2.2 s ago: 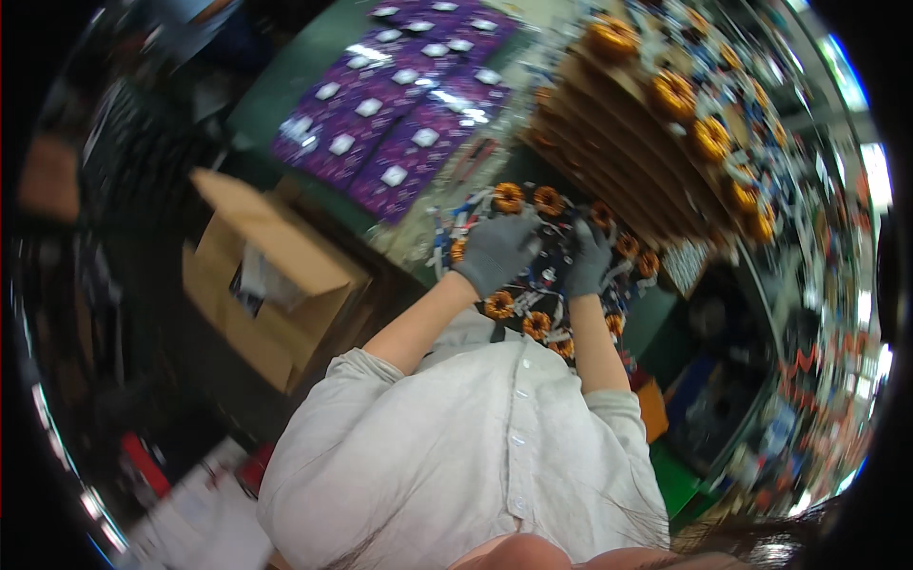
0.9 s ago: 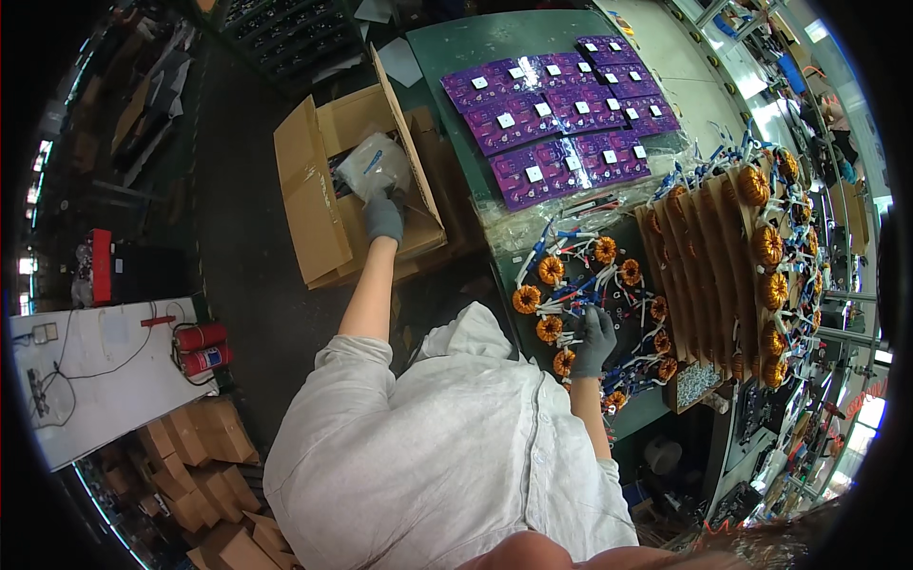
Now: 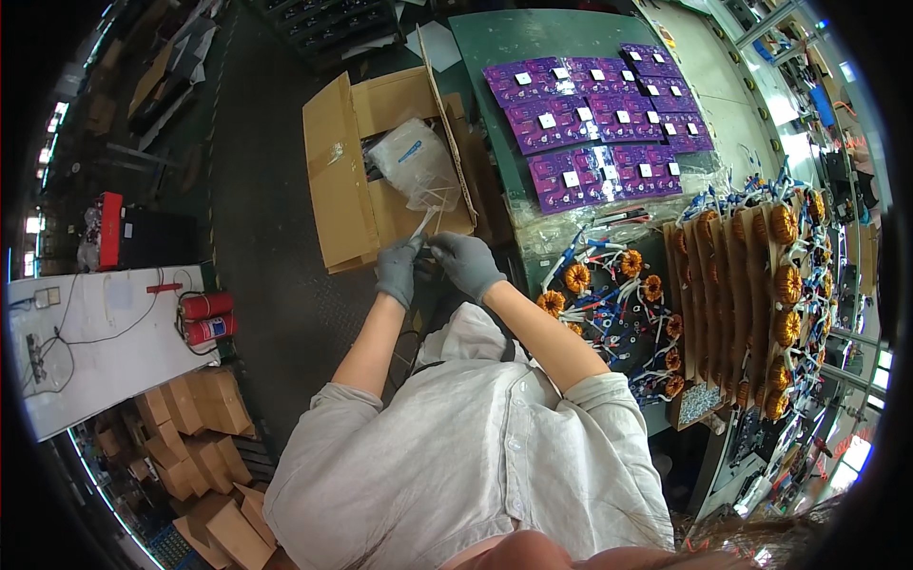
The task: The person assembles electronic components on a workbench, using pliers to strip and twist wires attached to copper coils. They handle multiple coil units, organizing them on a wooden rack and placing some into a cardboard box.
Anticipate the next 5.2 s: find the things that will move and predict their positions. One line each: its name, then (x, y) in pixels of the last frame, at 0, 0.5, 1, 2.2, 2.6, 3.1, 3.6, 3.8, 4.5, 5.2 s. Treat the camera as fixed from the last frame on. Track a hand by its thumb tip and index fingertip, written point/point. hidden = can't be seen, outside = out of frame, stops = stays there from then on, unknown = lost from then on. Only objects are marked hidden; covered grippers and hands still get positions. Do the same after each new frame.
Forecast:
bunch of white zip ties: (424, 224) (433, 251) hidden (634, 415) (639, 379) hidden hidden hidden (652, 346) (658, 358)
copper coil with wires: hidden hidden (694, 339) (674, 333) (661, 353) (663, 348) stops
left hand: (419, 238)/(425, 237) (427, 264)/(433, 265) (581, 315)/(574, 317) (644, 328)/(650, 322) (637, 347)/(643, 334) (643, 341)/(652, 331) (643, 342)/(649, 331) (642, 339)/(650, 329) (642, 335)/(641, 328) (643, 341)/(644, 337)
right hand: (432, 250)/(436, 239) (529, 276)/(515, 259) (584, 320)/(595, 308) (627, 412)/(621, 407) (632, 384)/(627, 380) (645, 355)/(645, 358) (647, 345)/(646, 347) (646, 345)/(645, 346) (649, 339)/(647, 344) (652, 350)/(648, 346)

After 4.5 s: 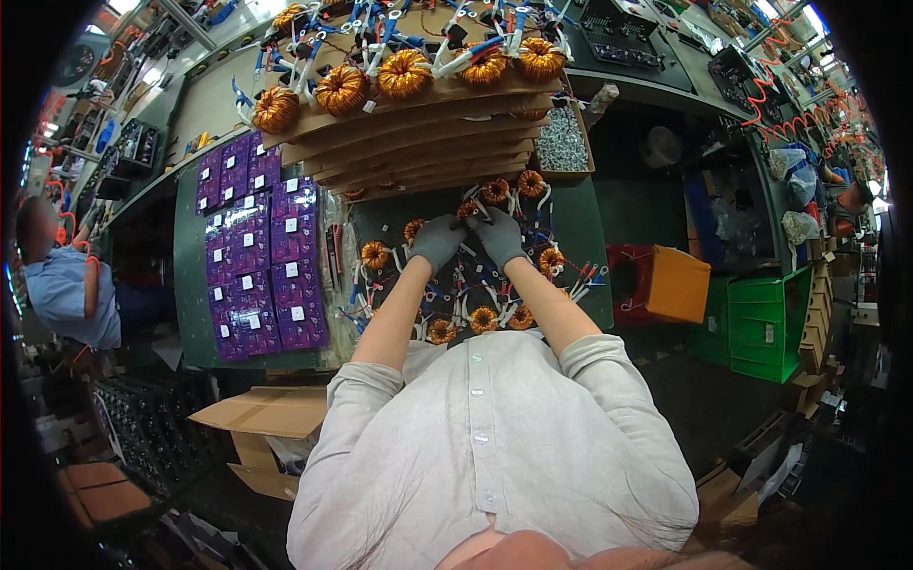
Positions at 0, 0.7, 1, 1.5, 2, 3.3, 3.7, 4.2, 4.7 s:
bunch of white zip ties: (482, 211) (495, 206) (495, 206) (486, 222) (574, 232) (514, 272) (519, 267) (479, 282) (477, 280)
copper coil with wires: (468, 211) (471, 212) (471, 213) (471, 212) (464, 229) stops
copper coil with wires: (495, 191) (495, 191) (495, 191) (495, 191) (495, 191) hidden (432, 300) stops
left hand: (463, 232)/(459, 227) (468, 233)/(466, 228) (466, 233)/(464, 229) (468, 235)/(470, 218) (468, 262)/(466, 250) (472, 299)/(462, 288) (478, 299)/(468, 284) (467, 305)/(462, 286) (468, 308)/(465, 308)
right hand: (471, 219)/(482, 214) (481, 219)/(481, 217) (483, 219)/(483, 219) (471, 234)/(470, 225) (572, 241)/(562, 240) (509, 283)/(507, 279) (508, 283)/(509, 281) (471, 296)/(474, 290) (466, 291)/(471, 285)

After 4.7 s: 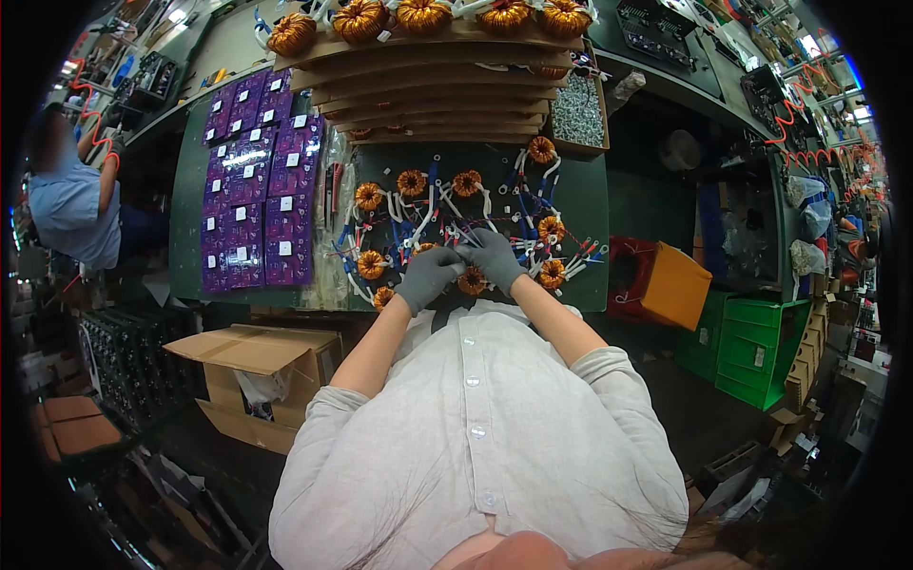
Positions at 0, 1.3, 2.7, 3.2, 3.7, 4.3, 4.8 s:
bunch of white zip ties: (472, 238) (473, 239) (583, 228) (523, 230) hidden hidden hidden
left hand: (459, 264)/(455, 264) (460, 250)/(452, 227) (479, 241)/(475, 231) (494, 249)/(488, 229) (491, 248)/(484, 234) (487, 247)/(482, 232) (479, 247)/(473, 244)
right hand: (459, 246)/(466, 242) (461, 252)/(461, 251) (569, 233)/(565, 233) (535, 243)/(529, 236) (508, 239)/(508, 236) (495, 237)/(495, 232) (486, 239)/(493, 234)

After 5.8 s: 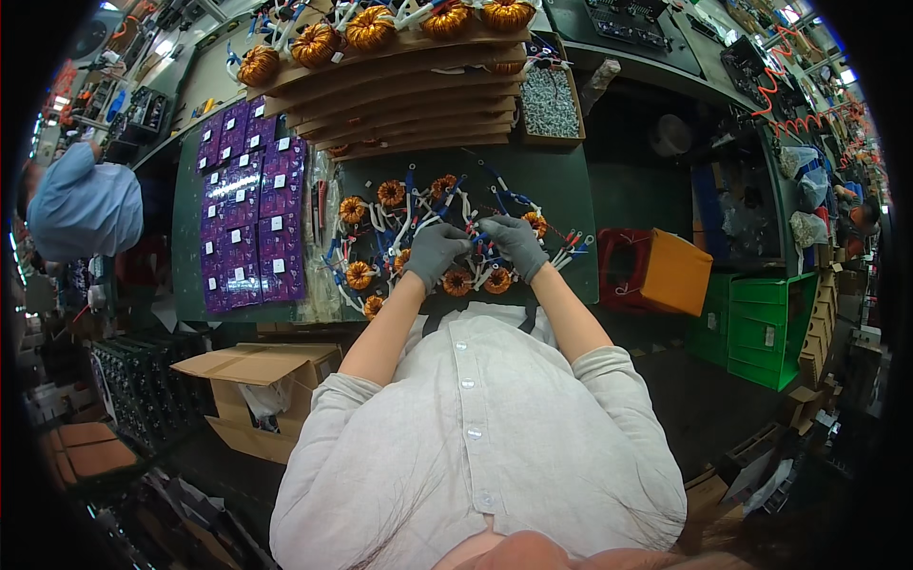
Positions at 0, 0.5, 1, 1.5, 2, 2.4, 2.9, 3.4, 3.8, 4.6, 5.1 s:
bunch of white zip ties: hidden hidden hidden hidden hidden (535, 209) (527, 220) (520, 231) (516, 230) (509, 228) hidden
copper coil with wires: (534, 224) (534, 224) (534, 224) (532, 222) (482, 231) hidden hidden hidden hidden hidden hidden
left hand: (469, 243)/(468, 241) (471, 239)/(466, 223) (477, 214)/(472, 191) (516, 197)/(517, 193) (431, 230)/(443, 227) (467, 215)/(468, 198) (498, 240)/(497, 215) (503, 242)/(496, 223) (500, 238)/(492, 222) (488, 236)/(483, 223) (487, 240)/(484, 241)
right hand: (483, 227)/(478, 225) (478, 234)/(476, 230) (544, 218)/(537, 215) (572, 282)/(565, 283) (557, 208)/(550, 205) (536, 217)/(532, 210) (540, 228)/(536, 223) (529, 233)/(529, 231) (511, 230)/(513, 226) (497, 232)/(500, 224) (493, 224)/(495, 220)

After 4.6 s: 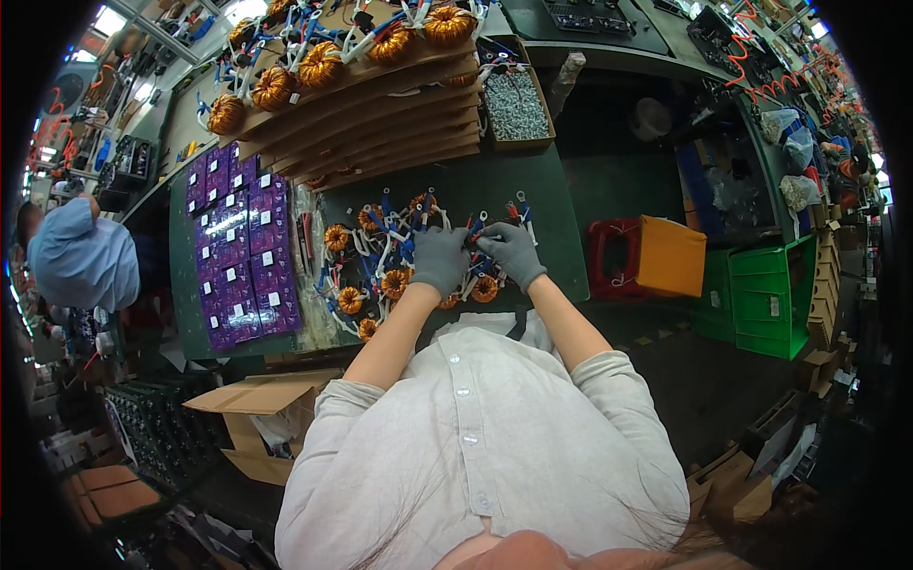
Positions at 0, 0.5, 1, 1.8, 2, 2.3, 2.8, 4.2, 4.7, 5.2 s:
copper coil with wires: (424, 205) (424, 205) (424, 205) (424, 205) (424, 205) (424, 205) (430, 197) (506, 171) hidden hidden
copper coil with wires: (395, 284) (395, 284) (395, 284) (395, 284) (395, 284) (395, 284) (411, 280) (495, 248) (495, 248) hidden
copper coil with wires: (420, 272) (420, 272) (420, 272) (420, 272) (420, 272) (420, 272) (436, 270) (515, 228) (515, 228) hidden
copper coil with wires: hidden hidden (450, 272) (454, 261) (455, 258) (455, 258) (466, 255) (537, 199) stops
copper coil with wires: (520, 264) (520, 264) (520, 264) (520, 264) (520, 264) (505, 230) (496, 201) (527, 159) stops
copper coil with wires: (484, 288) (484, 288) (484, 288) (484, 288) (484, 288) (484, 288) (493, 278) (564, 219) stops
copper coil with wires: (444, 295) (444, 295) (444, 295) (444, 295) (444, 295) (444, 295) (458, 292) (539, 243) (539, 243) hidden
copper coil with wires: (404, 310) (404, 310) (404, 310) (404, 310) (404, 310) (404, 310) (420, 307) (509, 273) (509, 273) hidden
copper coil with wires: (368, 329) (368, 329) (368, 329) (368, 329) (368, 329) (368, 329) (390, 326) (476, 300) (476, 300) hidden
copper coil with wires: (337, 238) (337, 238) (337, 238) (337, 238) (337, 238) (337, 238) (348, 231) (413, 221) (413, 221) hidden
copper coil with wires: (371, 218) (371, 218) (371, 218) (371, 218) (371, 218) (371, 218) (378, 211) (469, 200) hidden hidden
left hand: (469, 248)/(463, 235) (468, 252)/(466, 253) (470, 250)/(465, 245) (454, 227)/(446, 206) (347, 257)/(322, 247) (359, 278)/(329, 274) (385, 264)/(376, 264) (569, 328)/(567, 321) (668, 340)/(667, 334) (711, 305)/(696, 300)
right hand: (478, 243)/(480, 234) (473, 236)/(474, 231) (483, 230)/(478, 230) (492, 218)/(492, 215) (548, 247)/(554, 239) (500, 242)/(527, 224) (487, 231)/(510, 206) (620, 361)/(616, 355) (683, 356)/(680, 350) (710, 312)/(707, 318)

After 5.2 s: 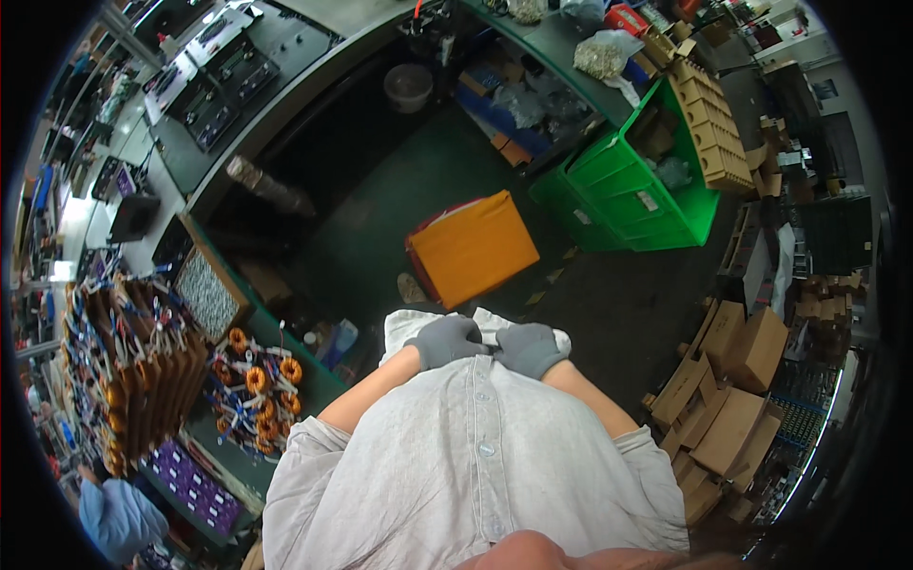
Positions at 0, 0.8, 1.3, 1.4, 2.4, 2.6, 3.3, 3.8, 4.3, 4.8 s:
red stool with orange seat: (472, 251) (472, 251) (394, 211) (392, 208) (394, 252) (404, 248) hidden hidden hidden hidden
left hand: (486, 349)/(473, 343) (464, 194)/(456, 198) (355, 205)/(356, 208) (355, 193)/(356, 196) (384, 280)/(377, 295) (372, 258)/(365, 271) (280, 217)/(279, 221) (202, 162)/(206, 161) (179, 97)/(166, 89) (254, 67)/(263, 54)
right hand: (496, 349)/(504, 349) (495, 196)/(501, 201) (718, 88)/(709, 88) (752, 89)/(745, 85) outside (340, 10)/(331, 14) (300, 58)/(289, 51) (297, 50)/(288, 47) (291, 24)/(288, 28) (279, 44)/(277, 51)

